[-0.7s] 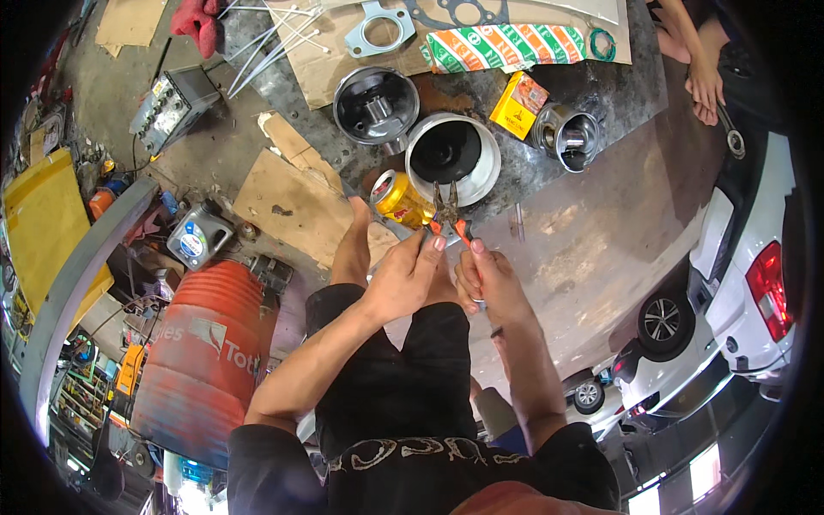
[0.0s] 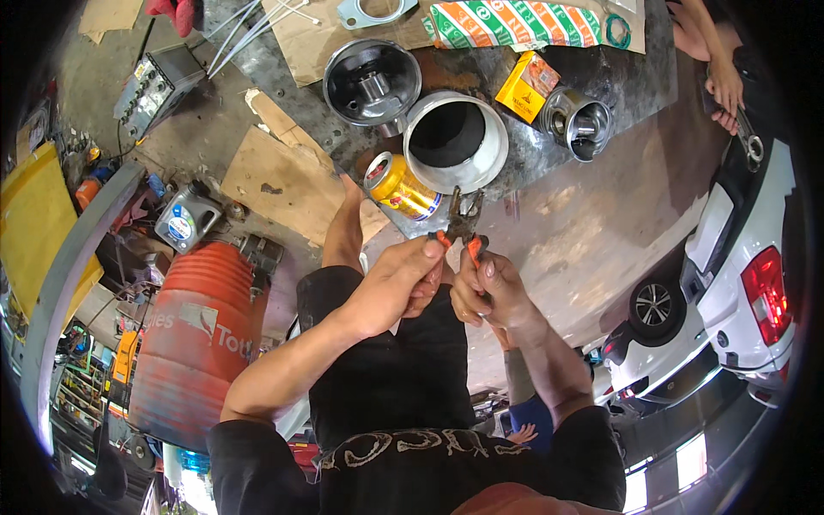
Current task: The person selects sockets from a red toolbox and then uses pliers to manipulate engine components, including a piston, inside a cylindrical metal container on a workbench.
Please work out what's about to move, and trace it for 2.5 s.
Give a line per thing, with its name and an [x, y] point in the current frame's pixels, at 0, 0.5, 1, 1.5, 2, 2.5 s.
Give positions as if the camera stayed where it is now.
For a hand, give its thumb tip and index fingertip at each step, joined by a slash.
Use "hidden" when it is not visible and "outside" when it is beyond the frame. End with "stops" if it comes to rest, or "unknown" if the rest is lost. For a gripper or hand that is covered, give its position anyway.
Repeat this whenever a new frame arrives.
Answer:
orange-handled pliers: [461, 228] [467, 302] [454, 273] [439, 278] [434, 451] outside
left hand: [438, 242]/[441, 275] [450, 329]/[431, 340] [459, 281]/[456, 315] [432, 286]/[427, 322] [414, 461]/[428, 452] [386, 509]/[417, 482]
right hand: [501, 253]/[482, 285] [517, 314]/[491, 342] [484, 290]/[463, 327] [477, 281]/[455, 329] [474, 459]/[473, 452] outside/[449, 508]

